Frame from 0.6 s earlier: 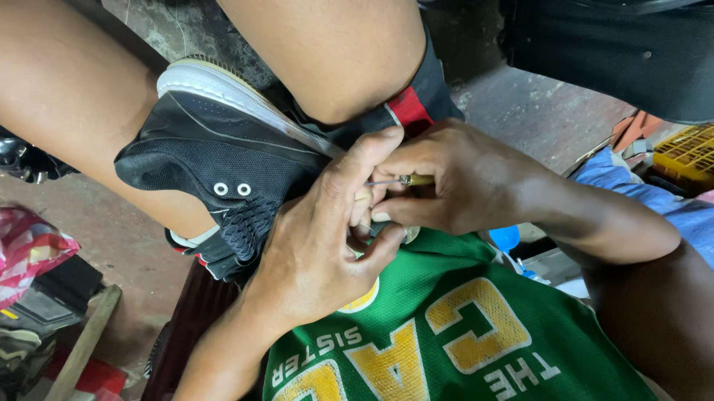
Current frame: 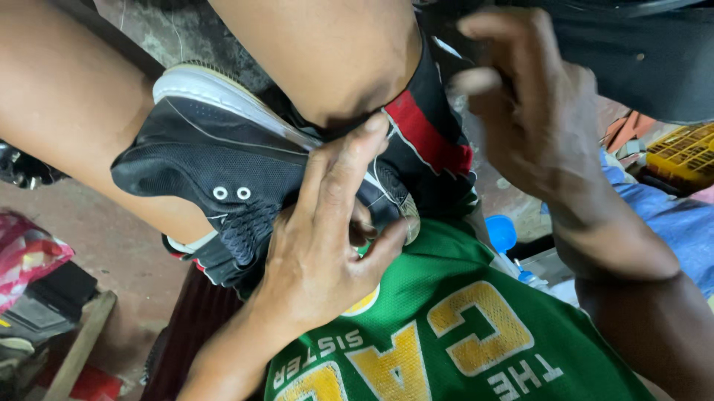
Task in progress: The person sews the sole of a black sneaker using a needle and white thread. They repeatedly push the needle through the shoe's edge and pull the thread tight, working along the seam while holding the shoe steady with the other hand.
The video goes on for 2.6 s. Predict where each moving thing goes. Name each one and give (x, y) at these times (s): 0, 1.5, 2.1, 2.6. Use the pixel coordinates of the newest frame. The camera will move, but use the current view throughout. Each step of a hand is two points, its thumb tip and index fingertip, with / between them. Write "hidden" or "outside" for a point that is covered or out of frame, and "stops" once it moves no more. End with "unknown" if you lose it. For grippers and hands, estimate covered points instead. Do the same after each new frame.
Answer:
black sneaker with white sole: (245, 162) (255, 166) stops
white thread: (378, 182) (149, 220) (171, 183) (161, 191)
left hand: (409, 232)/(364, 124) (97, 234)/(100, 269) (253, 215)/(253, 195) (104, 236)/(114, 246)
right hand: (466, 79)/(475, 56) (381, 228)/(384, 172) (382, 224)/(381, 163) (389, 220)/(390, 161)

